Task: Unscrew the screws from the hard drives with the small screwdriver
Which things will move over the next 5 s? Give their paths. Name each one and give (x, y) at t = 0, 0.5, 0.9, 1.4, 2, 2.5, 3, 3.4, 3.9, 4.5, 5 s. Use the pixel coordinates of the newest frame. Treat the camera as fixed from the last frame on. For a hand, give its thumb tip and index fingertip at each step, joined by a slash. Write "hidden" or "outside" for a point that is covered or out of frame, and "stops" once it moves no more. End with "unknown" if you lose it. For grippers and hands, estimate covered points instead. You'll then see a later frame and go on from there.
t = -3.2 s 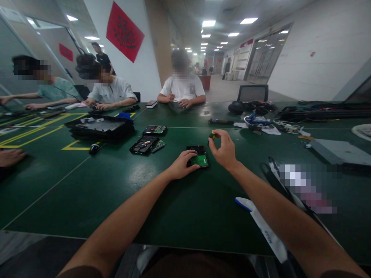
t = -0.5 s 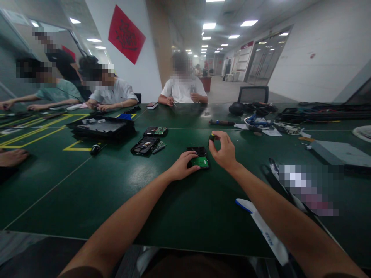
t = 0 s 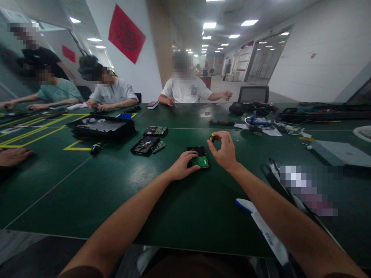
small yellow and black screwdriver: (212, 141) (212, 141) (213, 141) (211, 140) (211, 141) (212, 140) (222, 147) hidden hidden hidden hidden
right hand: (210, 141)/(213, 133) (208, 141)/(214, 135) (209, 141)/(212, 133) (211, 141)/(210, 131) (211, 142)/(209, 130) (210, 142)/(210, 130) (220, 140)/(219, 135) (217, 149)/(211, 144) (212, 148)/(210, 146) (212, 148)/(212, 149) (206, 154)/(205, 154)

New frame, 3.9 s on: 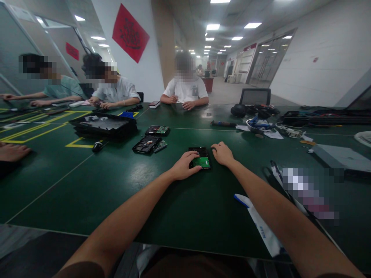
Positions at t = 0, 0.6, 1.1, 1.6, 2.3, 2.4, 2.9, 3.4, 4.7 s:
left hand: (201, 168)/(201, 156) (202, 168)/(201, 156) (201, 169)/(201, 156) (201, 168)/(201, 156) (197, 173)/(198, 154) (196, 172)/(198, 154) (192, 171)/(197, 154) (198, 178)/(199, 156) (199, 173)/(198, 151)
right hand: (213, 149)/(211, 147) (213, 149)/(213, 150) (207, 154)/(207, 155) (207, 154)/(207, 155) (213, 152)/(214, 153) (214, 152)/(215, 153) stops

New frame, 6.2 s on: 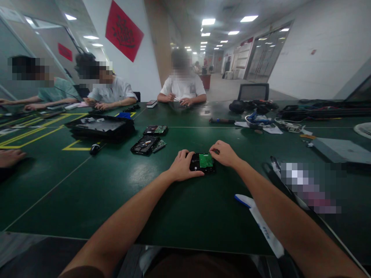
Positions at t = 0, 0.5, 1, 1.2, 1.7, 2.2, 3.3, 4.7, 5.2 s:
black hard drive with green circuit board: (202, 162) (202, 162) (202, 162) (203, 164) (204, 165) (205, 169) stops
small yellow and black screwdriver: hidden hidden (228, 140) (223, 139) (222, 136) (203, 144) (190, 136) (193, 139) (194, 139)
left hand: (203, 174)/(196, 153) (203, 174)/(197, 153) (205, 174)/(194, 155) (206, 175)/(195, 156) (213, 174)/(198, 156) (198, 149)/(201, 141) (194, 139)/(192, 123) (197, 141)/(196, 125) (198, 142)/(198, 127)
right hand: (211, 152)/(210, 152) (213, 152)/(210, 151) (225, 136)/(225, 126) (220, 138)/(221, 128) (219, 137)/(226, 125) (198, 147)/(204, 139) (199, 159)/(201, 155) stops

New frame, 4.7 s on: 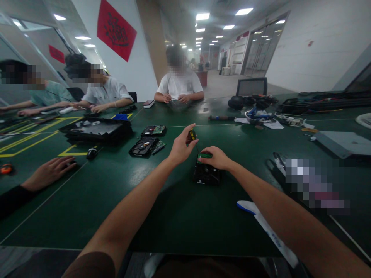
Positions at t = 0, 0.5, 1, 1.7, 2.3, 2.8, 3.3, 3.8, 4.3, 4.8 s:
small yellow and black screwdriver: (192, 138) (194, 139) (195, 139) stops
left hand: (197, 141)/(195, 124) (198, 142)/(197, 125) (200, 133)/(201, 128) (201, 136)/(208, 128) (203, 129)/(202, 130) (203, 128)/(202, 132) (202, 127)/(205, 132) (205, 129)/(201, 130) (204, 128)/(200, 132) (205, 130)/(206, 126)

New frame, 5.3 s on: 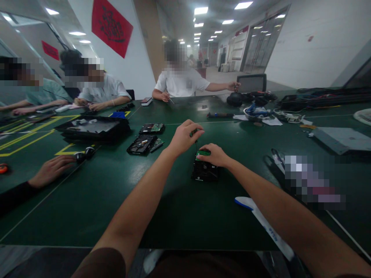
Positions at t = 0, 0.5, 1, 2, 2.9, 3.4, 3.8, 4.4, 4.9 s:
left hand: (203, 132)/(203, 130) (205, 136)/(200, 136) (201, 137)/(196, 136) (199, 139)/(193, 136) (197, 138)/(194, 136) (196, 138)/(193, 139) (195, 140)/(196, 140) (196, 139)/(192, 139) (195, 138)/(191, 138)

